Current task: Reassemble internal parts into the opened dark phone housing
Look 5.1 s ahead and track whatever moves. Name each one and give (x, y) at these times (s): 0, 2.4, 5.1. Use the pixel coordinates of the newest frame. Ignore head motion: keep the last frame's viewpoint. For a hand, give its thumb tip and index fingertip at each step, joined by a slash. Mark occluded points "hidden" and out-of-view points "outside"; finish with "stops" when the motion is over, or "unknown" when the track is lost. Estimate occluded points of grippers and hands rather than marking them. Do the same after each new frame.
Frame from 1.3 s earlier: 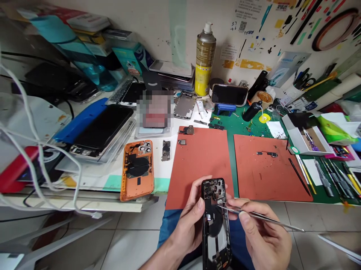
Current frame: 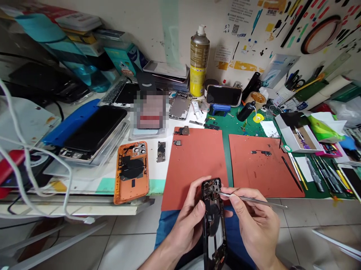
opened dark phone housing: (214, 224) (213, 191) hidden
slim metal pry tool: (252, 200) (318, 166) hidden
left hand: (201, 199)/(208, 179) (235, 184)/(203, 162) unknown
right hand: (233, 198)/(231, 196) (327, 172)/(316, 174) (319, 177)/(326, 176)

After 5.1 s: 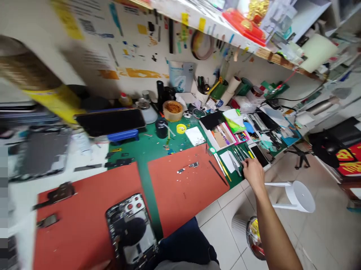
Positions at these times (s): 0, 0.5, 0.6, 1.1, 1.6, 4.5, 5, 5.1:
opened dark phone housing: hidden (139, 232) (139, 232) (152, 227) (161, 224) hidden hidden hidden
dark precision screwdriver: (241, 157) (239, 156) (241, 158) (222, 205) (107, 239) (151, 202) stops
right hand: (240, 163)/(244, 160) (238, 161)/(242, 157) (239, 159)/(243, 156) (222, 202)/(230, 196) (135, 228)/(114, 223) (233, 166)/(233, 165) (235, 157)/(237, 155) (238, 156)/(240, 154)

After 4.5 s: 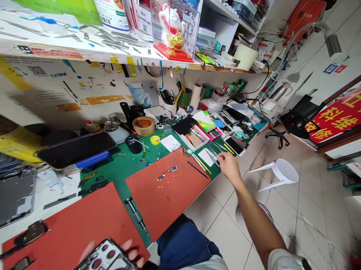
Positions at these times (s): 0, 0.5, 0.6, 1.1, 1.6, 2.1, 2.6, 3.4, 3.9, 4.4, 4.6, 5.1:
opened dark phone housing: hidden hidden hidden (167, 269) outside outside outside outside outside (171, 267) (171, 266) (168, 267)
slim metal pry tool: (213, 156) (215, 156) (215, 157) (203, 176) (170, 255) (175, 262) (179, 248) (173, 239) (172, 237) hidden hidden hidden
small flex cable component: hidden hidden hidden hidden hidden hidden hidden hidden hidden outside outside (143, 240)
right hand: (209, 161)/(210, 160) (214, 153)/(216, 151) (215, 151)/(218, 149) (196, 185)/(200, 185) (157, 259)/(148, 266) (160, 267)/outside (167, 253)/(157, 259) (164, 246)/(160, 250) (163, 243)/(160, 249) outside outside (145, 234)/(145, 240)

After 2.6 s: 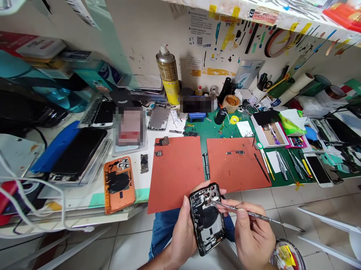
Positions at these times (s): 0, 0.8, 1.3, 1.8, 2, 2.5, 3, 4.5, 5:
opened dark phone housing: (207, 218) (205, 218) (205, 218) (204, 215) (205, 214) (203, 212) (194, 208) (188, 203) (190, 202)
slim metal pry tool: (258, 215) (252, 205) (251, 202) hidden hidden hidden hidden hidden hidden
small flex cable component: hidden hidden hidden (210, 200) (208, 202) (216, 185) (228, 151) (230, 144) (230, 144)
left hand: (187, 192)/(206, 184) (184, 193)/(206, 185) (184, 192)/(205, 182) (187, 188)/(203, 178) (188, 189)/(205, 180) (187, 188)/(199, 178) (179, 184)/(188, 177) (180, 180)/(187, 175) unknown
right hand: (241, 209)/(236, 207) (241, 203)/(236, 202) (241, 200)/(237, 202) (207, 206)/(204, 201) (205, 204)/(201, 198) (226, 183)/(221, 186) (237, 146)/(235, 150) (243, 145)/(239, 144) (247, 143)/(245, 143)

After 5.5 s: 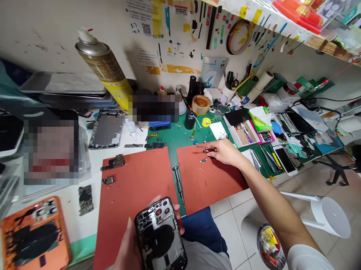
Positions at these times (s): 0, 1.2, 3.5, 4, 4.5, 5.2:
opened dark phone housing: (160, 238) (162, 242) hidden hidden (162, 240) (171, 260)
small flex cable component: (205, 151) hidden (221, 145) (220, 150) stops

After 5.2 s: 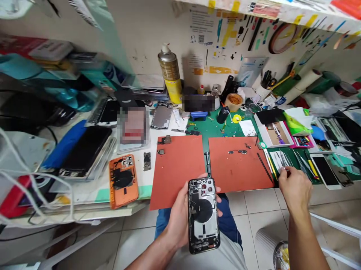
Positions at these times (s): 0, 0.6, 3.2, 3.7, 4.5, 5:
opened dark phone housing: (203, 214) (202, 216) hidden (194, 185) (196, 188) (197, 188)
dark precision screwdriver: (208, 164) (208, 164) (208, 164) (208, 164) (212, 161) (221, 170)
right hand: (284, 169)/(284, 169) (284, 170)/(285, 169) (303, 165)/(311, 164) (281, 163)/(277, 170) (213, 162)/(212, 152) (219, 169)/(226, 164)

